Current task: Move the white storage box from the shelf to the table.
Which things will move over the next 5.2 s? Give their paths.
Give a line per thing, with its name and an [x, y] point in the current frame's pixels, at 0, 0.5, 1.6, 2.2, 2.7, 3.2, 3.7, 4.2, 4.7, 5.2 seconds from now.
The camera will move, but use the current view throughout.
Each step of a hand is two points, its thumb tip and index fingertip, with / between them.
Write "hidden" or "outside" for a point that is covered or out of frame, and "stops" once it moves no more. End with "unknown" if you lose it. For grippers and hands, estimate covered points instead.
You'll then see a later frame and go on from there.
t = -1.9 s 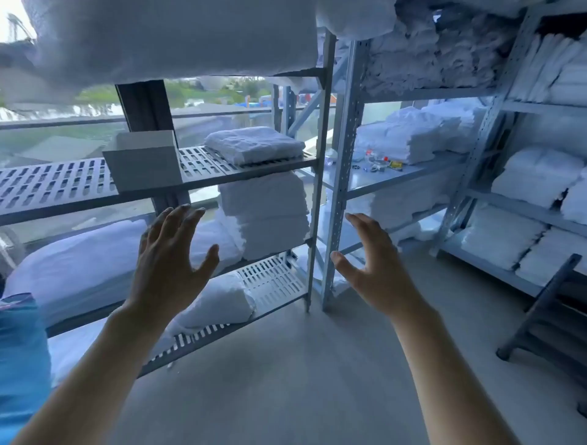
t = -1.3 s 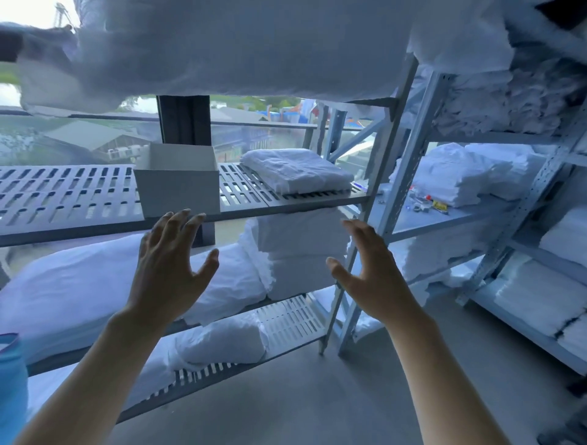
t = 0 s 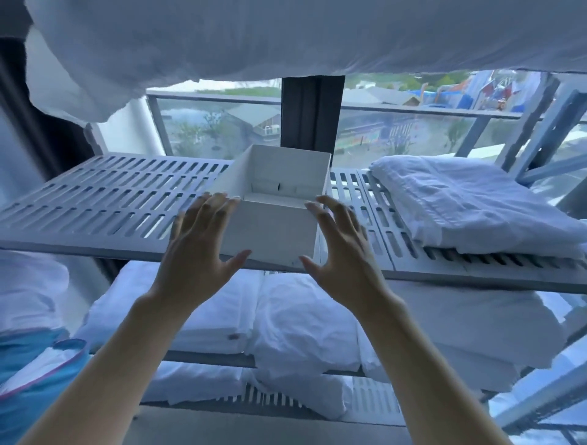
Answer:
white storage box: [273, 204] [274, 203] [290, 202] [393, 248] [576, 365] outside outside outside outside outside
left hand: [249, 247]/[234, 200] [247, 246]/[237, 198] [247, 233]/[251, 210] [342, 292]/[355, 274] [506, 421]/[548, 413] outside outside outside outside outside
right hand: [302, 258]/[311, 206] [295, 241]/[291, 200] [321, 256]/[302, 222] [429, 339]/[420, 306] outside outside unknown

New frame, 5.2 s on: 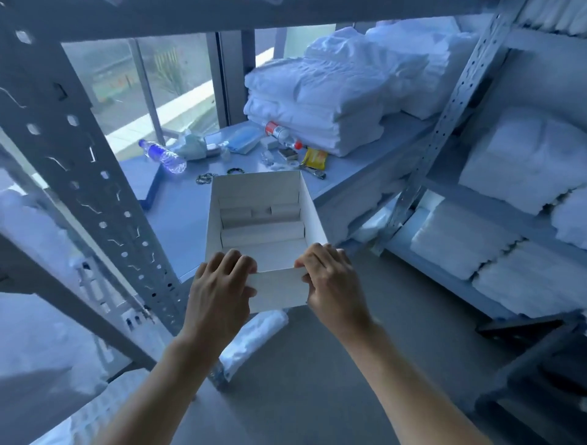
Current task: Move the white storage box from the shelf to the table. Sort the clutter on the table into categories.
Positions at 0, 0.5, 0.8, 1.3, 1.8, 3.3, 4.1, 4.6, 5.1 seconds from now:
white storage box: [262, 237] [239, 229] [231, 226] [225, 223] [199, 233] stops
yellow snack packet: [316, 159] [316, 159] [316, 159] [316, 159] [316, 159] [316, 159] [316, 159] [314, 156] [298, 159]
clear tape roll: hidden [293, 163] [293, 163] [293, 163] [293, 163] [293, 163] [293, 163] [293, 163] [278, 169]
left hand: [248, 296]/[248, 276] [245, 282]/[244, 264] [237, 271]/[237, 258] [230, 251]/[221, 248] [279, 207]/[261, 205] [274, 173]/[264, 169] [291, 164]/[273, 156] [300, 167]/[279, 159] [291, 176]/[271, 171]
right hand: [318, 281]/[301, 268] [302, 253]/[289, 246] [293, 247]/[277, 241] [281, 203]/[272, 201] [273, 183]/[258, 175] [258, 161]/[247, 155] [302, 153]/[295, 145] [303, 155]/[296, 147] [286, 167]/[277, 162]

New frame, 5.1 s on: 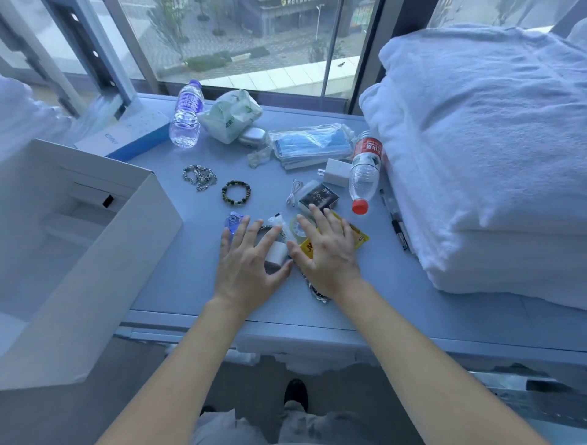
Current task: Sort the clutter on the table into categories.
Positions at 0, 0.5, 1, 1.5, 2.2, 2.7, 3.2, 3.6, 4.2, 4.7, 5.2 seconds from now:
green and white tissue pack: [230, 116] [230, 116] [230, 116] [230, 116] [230, 116] [230, 116] [230, 116] [228, 122] [233, 133] [225, 138] [225, 138]
bag of blue face masks: [311, 145] [311, 145] [311, 145] [310, 143] [303, 166] [319, 166] [319, 166] [319, 166] [319, 166] [319, 166] [314, 173]
yellow snack packet: [338, 238] [318, 234] [303, 258] stops
metal wristwatch: [317, 291] [296, 283] stops
small black box: [318, 198] [297, 194] [286, 221] stops
clear tape roll: [299, 228] [280, 224] [274, 240] stops
white cube charger: [276, 254] [257, 258] [252, 269] stops
white plug adapter: [337, 172] [337, 172] [337, 172] [337, 172] [346, 197] hidden hidden hidden hidden hidden hidden
dark bead bracelet: [236, 193] [236, 193] [237, 192] [239, 192] [228, 209] [236, 219] stops
silver chain necklace: [199, 176] [199, 176] [199, 176] [199, 176] [199, 176] [199, 176] [199, 176] [197, 174] [212, 181] [224, 183] [225, 185]
white earbuds case: [252, 137] [252, 137] [252, 137] [252, 137] [252, 137] [252, 137] [252, 137] [252, 146] [252, 160] [268, 169] [249, 184]
small white tube: [282, 228] [262, 230] [259, 239] stops
coiled white cable: [295, 193] [295, 193] [295, 193] [287, 195] [272, 198] [267, 209] [262, 223] stops
crumpled clear plastic wrapper: [260, 157] [260, 157] [260, 157] [260, 157] [249, 187] [261, 206] stops
left hand: [290, 260]/[275, 228] [272, 250]/[255, 220] [267, 201]/[256, 172] [287, 214]/[282, 188] [280, 228]/[275, 210] [245, 193]/[232, 171] [241, 193]/[222, 169] [237, 192]/[218, 171] [250, 205]/[235, 182] [255, 208]/[242, 182] [254, 195]/[243, 167]
right hand: [291, 241]/[301, 217] [276, 231]/[284, 209] [285, 163]/[295, 141] [280, 175]/[291, 158] [280, 206]/[286, 184] [251, 172]/[258, 148] [232, 158]/[235, 120] [221, 157]/[218, 121] [244, 173]/[242, 147] [257, 184]/[258, 151] [258, 204]/[255, 170]

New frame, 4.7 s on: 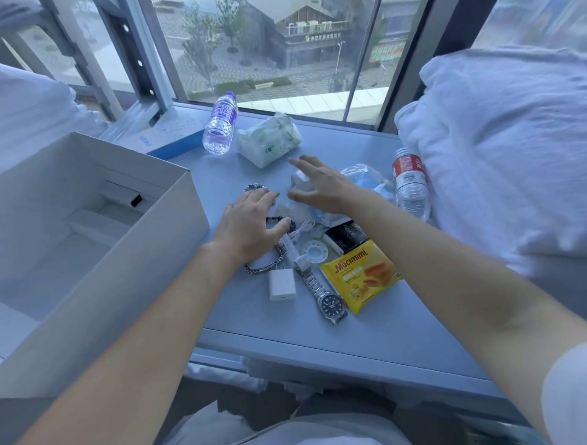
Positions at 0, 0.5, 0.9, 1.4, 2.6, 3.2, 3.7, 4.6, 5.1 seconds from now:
purple-label water bottle: [220, 124] [220, 124] [220, 124] [220, 124] [220, 124] [221, 121] [234, 138] [260, 126] [403, 200]
green and white tissue pack: [269, 139] [269, 139] [269, 139] [273, 142] [330, 157] stops
bag of blue face masks: [365, 184] [355, 184] [347, 197] stops
white earbuds case: [301, 180] [282, 193] [278, 198] stops
left hand: [286, 218]/[275, 190] [288, 204]/[277, 174] [282, 207]/[268, 177] [272, 200]/[253, 175] [271, 202]/[255, 180] [257, 240]/[245, 214] [256, 235]/[244, 206] [265, 195]/[256, 152] [385, 239]/[402, 184]
right hand: [289, 194]/[291, 161] [290, 213]/[288, 180] [263, 166]/[265, 120] [254, 170]/[259, 143] [238, 158]/[241, 127] [215, 168]/[205, 135] [249, 165]/[243, 155] [276, 165]/[289, 124] [393, 246]/[432, 209]

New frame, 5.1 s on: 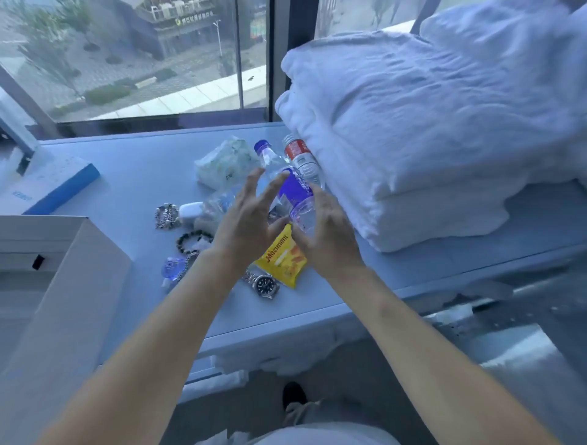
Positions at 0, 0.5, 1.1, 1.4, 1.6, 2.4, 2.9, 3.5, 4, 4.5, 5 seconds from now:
purple-label water bottle: [290, 185] [342, 248] [343, 248] [340, 244] stops
blue and white Anker box: [50, 186] [50, 186] [50, 186] [50, 186] [50, 186] [51, 180] [58, 179] [70, 175] [142, 150] [147, 178] [137, 198]
left hand: [287, 220]/[284, 173] [336, 273]/[342, 229] [329, 269]/[333, 223] [297, 244]/[292, 201] [249, 214]/[235, 172] [58, 185]/[31, 156] [55, 209]/[24, 172] [51, 201]/[27, 171] [124, 180]/[104, 128] [146, 209]/[120, 170] [165, 215]/[130, 196]
right hand: [293, 223]/[312, 185] [339, 281]/[362, 247] [334, 270]/[355, 234] [310, 248]/[325, 209] [259, 227]/[273, 185] [115, 197]/[117, 166] [117, 203]/[114, 176] [123, 204]/[119, 175] [160, 204]/[161, 172] [215, 209]/[215, 177] [219, 229]/[210, 199]

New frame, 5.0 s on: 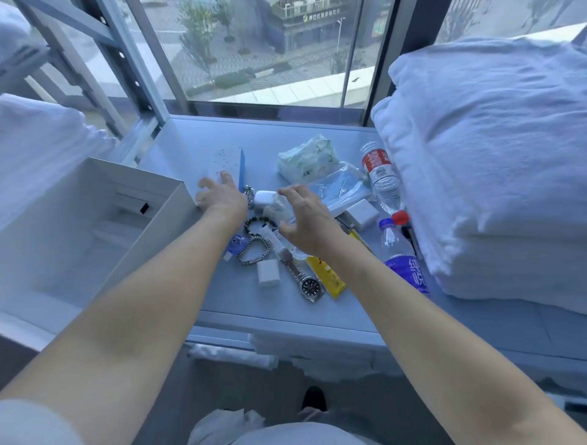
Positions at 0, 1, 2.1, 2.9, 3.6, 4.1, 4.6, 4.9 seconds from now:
purple-label water bottle: [404, 266] [404, 266] [404, 266] [404, 266] [391, 270] [356, 257] [362, 263] [362, 263]
blue and white Anker box: [225, 176] [233, 172] [239, 183] stops
yellow snack packet: [328, 274] [328, 274] [328, 274] [328, 274] [328, 274] [321, 246] [284, 251] [284, 251]
left hand: [242, 196]/[220, 173] [242, 194]/[228, 171] [257, 245]/[249, 222] [285, 283]/[282, 253] [345, 288]/[350, 251] [333, 289]/[336, 250] [352, 270]/[353, 233] [361, 267]/[362, 234]
right hand: [282, 222]/[283, 192] [282, 217]/[279, 189] [302, 248]/[301, 218] [308, 286]/[303, 266] [387, 295]/[403, 262] [350, 282]/[367, 249] [390, 243]/[408, 235] [384, 247]/[412, 232]

